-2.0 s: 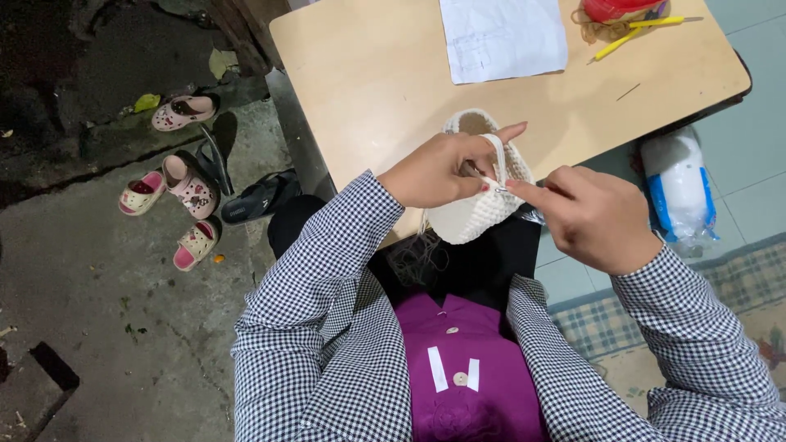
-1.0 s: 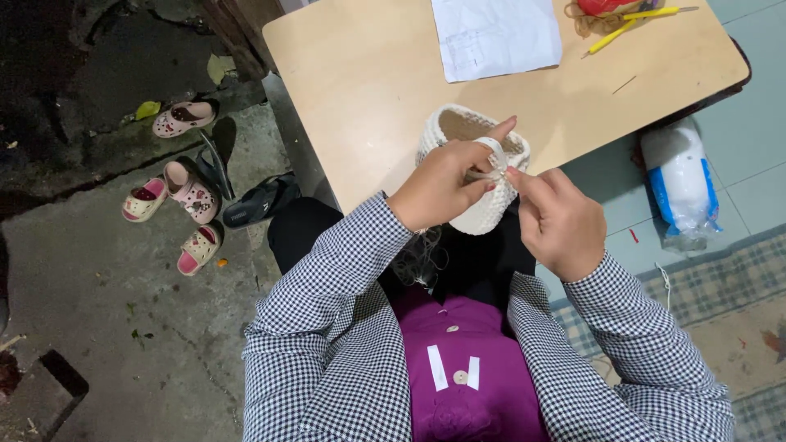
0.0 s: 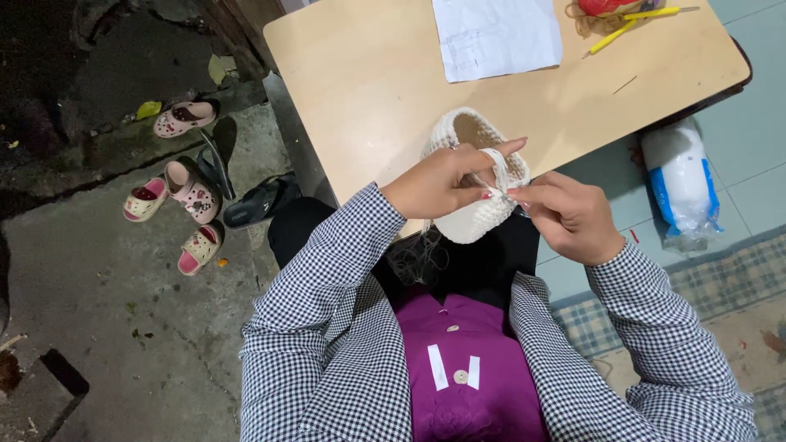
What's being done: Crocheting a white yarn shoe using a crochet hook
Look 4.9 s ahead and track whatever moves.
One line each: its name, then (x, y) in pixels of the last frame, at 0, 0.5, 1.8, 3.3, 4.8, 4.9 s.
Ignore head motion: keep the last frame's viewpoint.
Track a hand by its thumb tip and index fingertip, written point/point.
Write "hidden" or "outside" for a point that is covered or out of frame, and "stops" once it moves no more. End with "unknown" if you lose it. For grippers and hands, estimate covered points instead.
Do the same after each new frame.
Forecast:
left hand: (485, 194)/(497, 186) (481, 194)/(494, 189) (480, 182)/(475, 146) (516, 206)/(504, 200) (495, 208)/(488, 192) (492, 205)/(489, 191)
right hand: (525, 199)/(514, 198) (522, 199)/(510, 197) (503, 203)/(500, 193) (539, 215)/(517, 200) (514, 208)/(527, 191) (513, 207)/(527, 188)

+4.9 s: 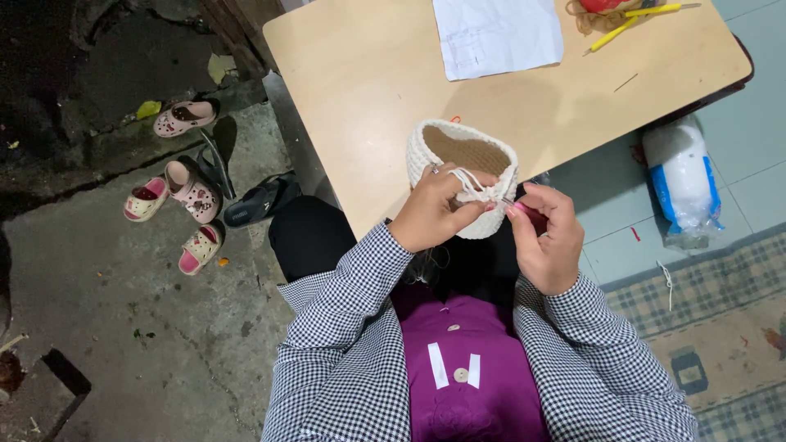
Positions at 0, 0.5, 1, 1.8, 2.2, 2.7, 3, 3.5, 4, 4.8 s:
pink crochet hook: (532, 212) (520, 218) (524, 216) (528, 220) (530, 219) (520, 223) (504, 214) hidden hidden (489, 214)
left hand: (492, 204)/(489, 191) (490, 213)/(488, 197) (489, 212)/(484, 202) (475, 229)/(477, 222) (478, 217)/(480, 210) (477, 209)/(476, 203) (477, 226)/(475, 220) (463, 239)/(461, 203) (471, 222)/(444, 195) (443, 227)/(443, 219)
right hand: (513, 206)/(526, 187) (498, 213)/(499, 187) (507, 211)/(510, 188) (505, 222)/(512, 203) (512, 217)/(519, 195) (505, 219)/(516, 190) (502, 218)/(492, 187) (507, 212)/(493, 186) (490, 214)/(471, 191) (483, 214)/(482, 185)

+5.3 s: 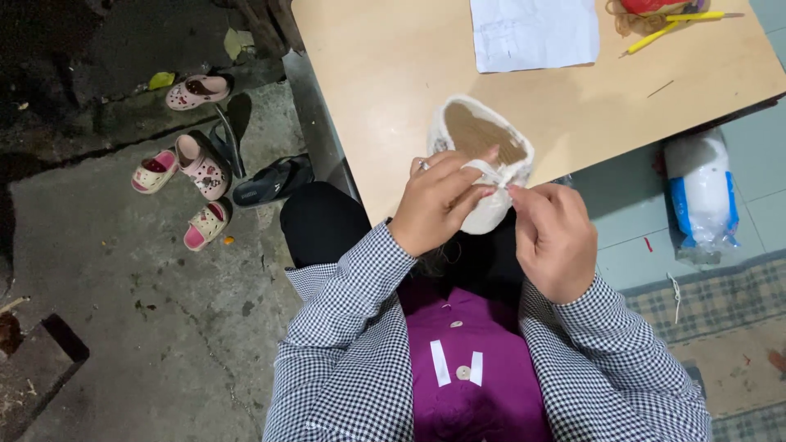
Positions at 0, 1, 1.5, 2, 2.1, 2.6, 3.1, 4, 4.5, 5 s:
pink crochet hook: (517, 203) (525, 184) (527, 183) (526, 166) (526, 165) (522, 181) (538, 182) (553, 194) stops
left hand: (493, 191)/(487, 176) (494, 189)/(512, 164) (500, 182)/(520, 152) (496, 177)/(512, 151) (500, 178)/(522, 136) (487, 188)/(511, 170) (494, 199)/(522, 152) (489, 223)/(521, 199) (489, 227)/(513, 211) (487, 221)/(527, 196)
right hand: (525, 203)/(513, 194) (532, 183)/(515, 170) (535, 180)/(519, 168) (540, 167)/(521, 157) (545, 168)/(519, 155) (546, 182)/(517, 173) (547, 184)/(518, 179) (551, 203)/(508, 201) stops

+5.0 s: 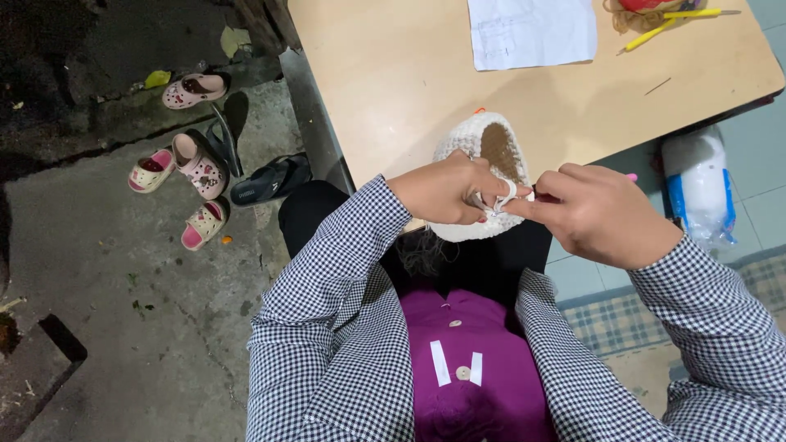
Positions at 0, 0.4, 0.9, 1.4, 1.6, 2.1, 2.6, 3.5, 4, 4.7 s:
left hand: (486, 220)/(526, 195) (482, 220)/(511, 206) (483, 219)/(510, 206) (485, 219)/(526, 190) (485, 220)/(529, 192) (484, 223)/(498, 213) (485, 220)/(526, 200) (488, 206)/(508, 187) (499, 193)/(519, 161) (495, 186)/(512, 159)
right hand: (553, 204)/(510, 201) (557, 198)/(509, 199) (550, 193)/(507, 199) (563, 196)/(511, 197) (551, 198)/(507, 202) (544, 207)/(507, 207) (549, 206)/(505, 206) (548, 202)/(515, 191) (553, 198)/(521, 177) (542, 183)/(520, 169)

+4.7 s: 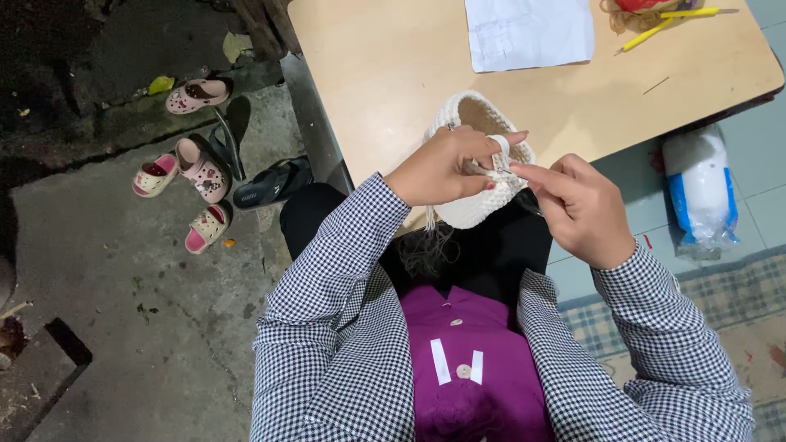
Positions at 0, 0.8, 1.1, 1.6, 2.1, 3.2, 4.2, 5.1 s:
white crocheted shoe: (479, 161) (477, 164) (479, 164) (473, 159) (472, 163) (450, 173) stops
pink crochet hook: hidden hidden (554, 192) hidden hidden (507, 209) (511, 204) (502, 201)
left hand: (492, 185)/(509, 158) (494, 188)/(514, 181) (490, 192)/(489, 194) (507, 201)/(519, 188) (504, 192)/(531, 177) (482, 187)/(475, 156) (490, 195)/(477, 119) (484, 185)/(473, 109)
right hand: (539, 181)/(517, 168) (552, 192)/(517, 181) (551, 198)/(517, 185) (531, 206)/(517, 189) (528, 207)/(514, 199) (499, 202)/(502, 172) (500, 198)/(503, 167) (498, 195)/(510, 160)

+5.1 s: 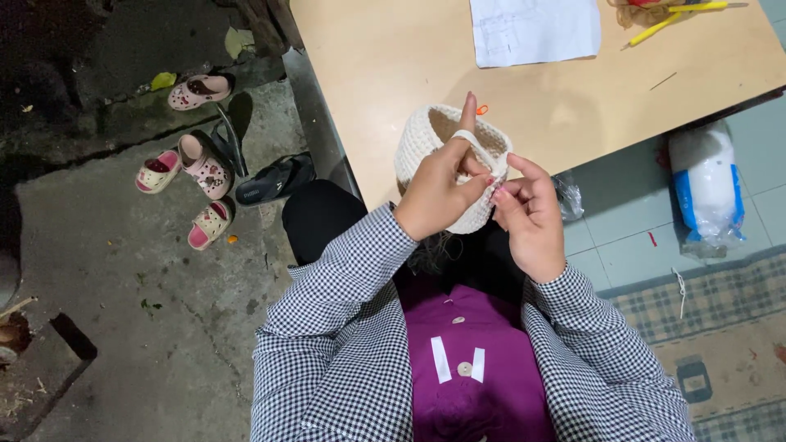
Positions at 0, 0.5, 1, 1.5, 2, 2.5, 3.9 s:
left hand: (487, 182)/(477, 104) (487, 182)/(475, 104) (485, 191)/(495, 129) (481, 195)/(493, 163) (478, 195)/(483, 191) (479, 195)/(508, 178) (472, 203)/(507, 147)
right hand: (501, 192)/(514, 156) (497, 189)/(511, 163) (509, 194)/(505, 180) (520, 200)/(498, 184) (532, 209)/(493, 196) (515, 206)/(498, 187) (511, 208)/(497, 187)

